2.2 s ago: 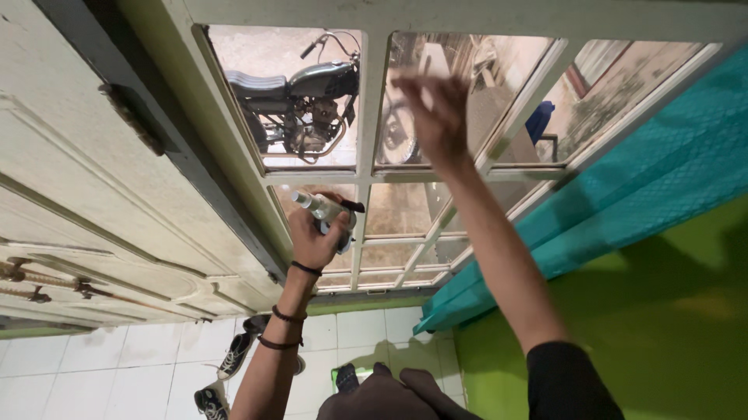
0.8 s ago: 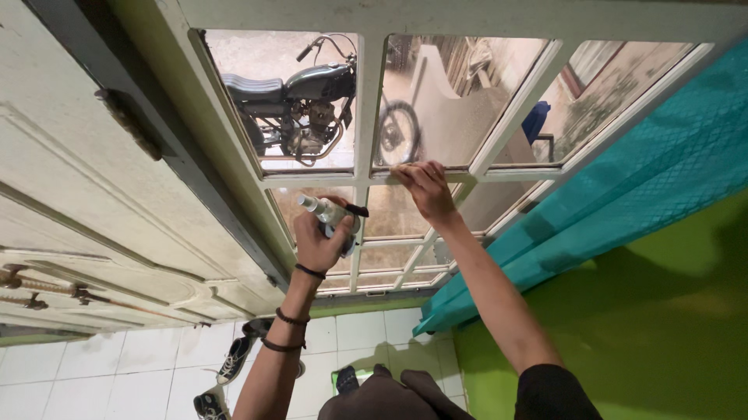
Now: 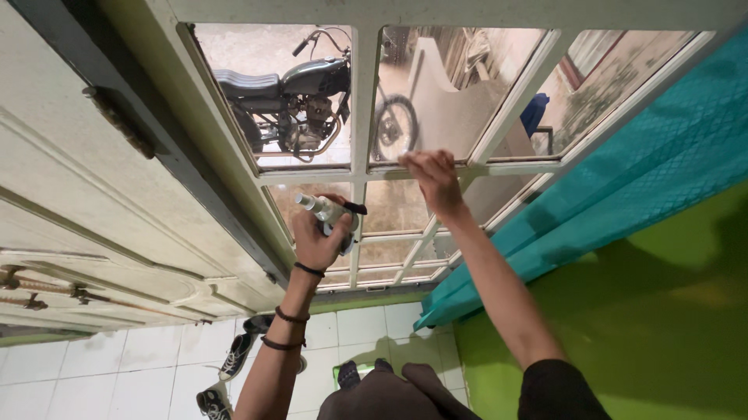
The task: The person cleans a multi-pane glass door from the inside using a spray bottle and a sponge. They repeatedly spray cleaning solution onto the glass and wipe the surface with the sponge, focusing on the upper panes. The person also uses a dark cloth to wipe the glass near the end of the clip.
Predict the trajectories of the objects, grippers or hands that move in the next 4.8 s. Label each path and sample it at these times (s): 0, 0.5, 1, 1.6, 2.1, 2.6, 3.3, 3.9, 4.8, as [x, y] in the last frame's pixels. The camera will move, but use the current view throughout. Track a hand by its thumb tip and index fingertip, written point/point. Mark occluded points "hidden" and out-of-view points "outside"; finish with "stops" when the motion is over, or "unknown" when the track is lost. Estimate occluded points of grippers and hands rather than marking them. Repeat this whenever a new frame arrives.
small clear spray bottle: [324, 209] [329, 211] [328, 214] [343, 208] [348, 207] [353, 207] [357, 210] [358, 214] [364, 212]
small yellow-brown sponge: [410, 159] [449, 47] [421, 167] [464, 53] [430, 163] [482, 55] [476, 108] [456, 161] [475, 126]
black cloth: [355, 208] [358, 210] [359, 213] [373, 209] [379, 209] [382, 208] [386, 211] [388, 216] [395, 214]
gray-blue cloth: [346, 241] [349, 244] [349, 245] [362, 241] [367, 241] [371, 240] [375, 243] [376, 248] [381, 244]
left hand: [346, 216]/[342, 203] [348, 218]/[344, 204] [349, 221]/[346, 209] [363, 216]/[360, 204] [370, 216]/[366, 204] [373, 216]/[370, 204] [377, 218]/[373, 207] [378, 223]/[374, 211] [385, 220]/[382, 208]
right hand: [408, 165]/[399, 158] [451, 61]/[444, 53] [425, 175]/[415, 168] [460, 61]/[453, 53] [433, 175]/[426, 165] [480, 62]/[471, 54] [480, 113]/[466, 108] [453, 168]/[446, 160] [475, 133]/[466, 126]

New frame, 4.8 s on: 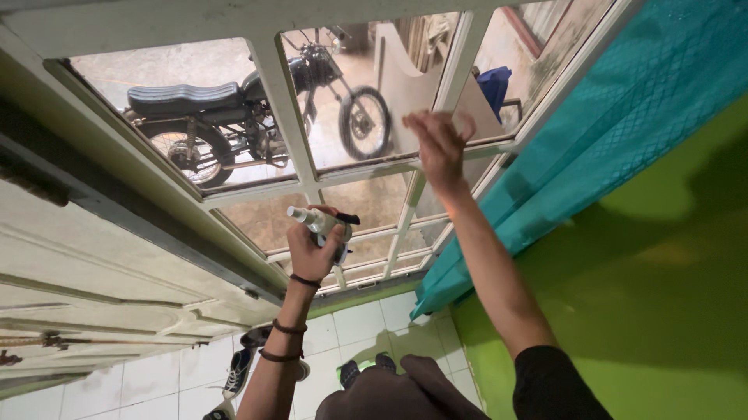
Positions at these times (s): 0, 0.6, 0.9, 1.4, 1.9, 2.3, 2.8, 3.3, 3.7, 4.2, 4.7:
small clear spray bottle: [317, 220] [317, 220] [311, 220] [312, 220] [308, 219] [307, 219] [305, 220] [298, 225] [294, 223] [290, 226] [286, 227]
small yellow-brown sponge: [416, 119] [416, 66] [407, 79] [393, 146] [385, 72] [375, 161] [371, 42] [360, 169] [348, 43] [345, 169] [319, 59]
black cloth: [348, 218] [346, 218] [343, 218] [343, 218] [337, 217] [337, 218] [335, 218] [327, 222] [323, 220] [319, 222] [315, 222]
gray-blue cloth: [339, 251] [339, 251] [334, 251] [335, 251] [331, 250] [331, 250] [328, 251] [322, 254] [318, 253] [313, 255] [309, 255]
left hand: [339, 226]/[335, 215] [337, 226]/[333, 215] [334, 226]/[330, 214] [333, 226]/[329, 214] [329, 224]/[324, 214] [327, 225]/[323, 215] [325, 226]/[320, 215] [318, 230]/[313, 217] [314, 229]/[309, 218] [309, 231]/[304, 220] [306, 231]/[302, 220]
right hand: [417, 126]/[406, 121] [425, 78]/[409, 71] [410, 86]/[396, 78] [399, 147]/[381, 145] [392, 81]/[377, 71] [382, 165]/[367, 159] [382, 52]/[368, 40] [369, 175]/[353, 167] [363, 61]/[348, 48] [350, 175]/[333, 168] [329, 71]/[313, 60]

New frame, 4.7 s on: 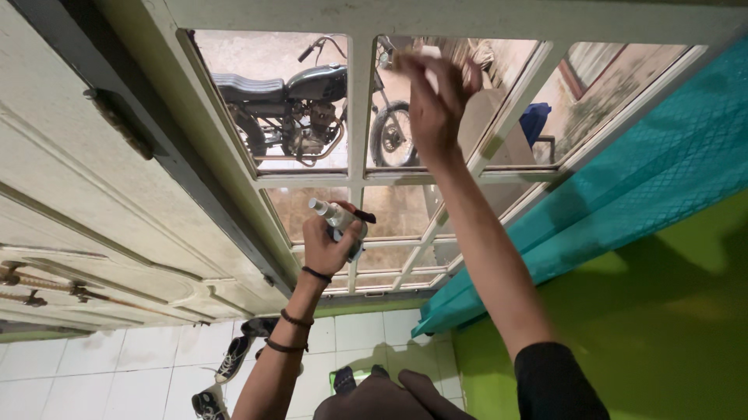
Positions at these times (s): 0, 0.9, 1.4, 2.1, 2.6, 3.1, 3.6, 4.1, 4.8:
small clear spray bottle: [337, 217] [330, 220] [329, 221] [340, 226] [342, 224] [354, 237] [360, 242] [351, 249] [340, 257]
small yellow-brown sponge: [403, 61] [383, 156] [389, 95] [382, 172] [381, 174] [383, 226] [378, 232] [368, 235] [360, 248]
black cloth: [365, 216] [357, 220] [358, 220] [368, 226] [370, 226] [385, 243] [390, 248] [387, 252] [392, 279]
gray-blue cloth: [354, 247] [349, 252] [347, 251] [358, 256] [361, 254] [369, 272] [373, 280] [374, 283] [359, 283]
left hand: [355, 223]/[352, 212] [349, 228]/[345, 215] [349, 227]/[344, 216] [359, 232]/[356, 223] [361, 230]/[357, 220] [372, 250]/[370, 234] [369, 247]/[376, 233] [355, 251]/[365, 240] [335, 255]/[350, 247]
right hand: [409, 73]/[399, 61] [388, 157]/[373, 150] [386, 100]/[378, 91] [380, 182]/[376, 170] [382, 179]/[382, 174] [393, 226]/[392, 221] [399, 242]/[398, 232] [389, 272]/[385, 261] [410, 278]/[403, 270]

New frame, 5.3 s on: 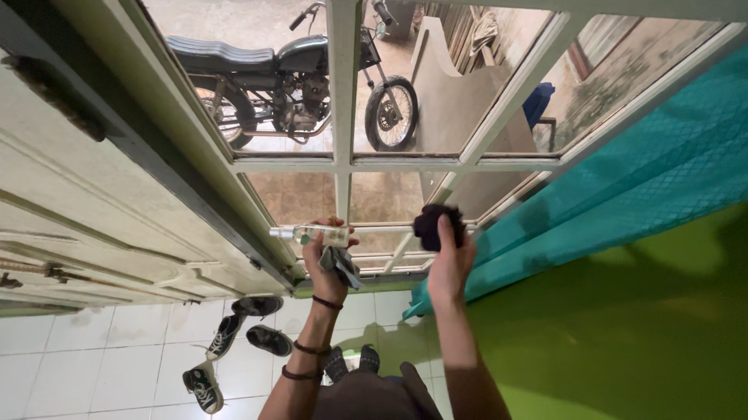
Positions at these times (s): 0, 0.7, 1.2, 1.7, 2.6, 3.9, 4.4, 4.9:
small clear spray bottle: [316, 234] [315, 216] [299, 208] [292, 211] [298, 213] [312, 214] [339, 232] [377, 259]
small yellow-brown sponge: [331, 223] [332, 204] [319, 198] [313, 201] [320, 201] [335, 204] [365, 229] [400, 258]
black cloth: [438, 226] [504, 117] [517, 60] [486, 72] [386, 53] [444, 131] [432, 210] [424, 234]
gray-blue cloth: [341, 266] [342, 251] [328, 245] [323, 248] [326, 248] [337, 257] [354, 285] [380, 316]
left hand: [316, 231]/[329, 225] [323, 217]/[332, 206] [312, 211]/[317, 198] [307, 213]/[310, 200] [310, 215]/[314, 202] [324, 218]/[332, 205] [354, 244]/[366, 230] [392, 278]/[402, 272]
right hand: [443, 218]/[436, 213] [510, 104]/[515, 104] [443, 67]/[515, 32] [424, 90]/[486, 52] [348, 97]/[385, 38] [494, 127]/[476, 103] [435, 203]/[431, 190] [426, 224]/[423, 215]

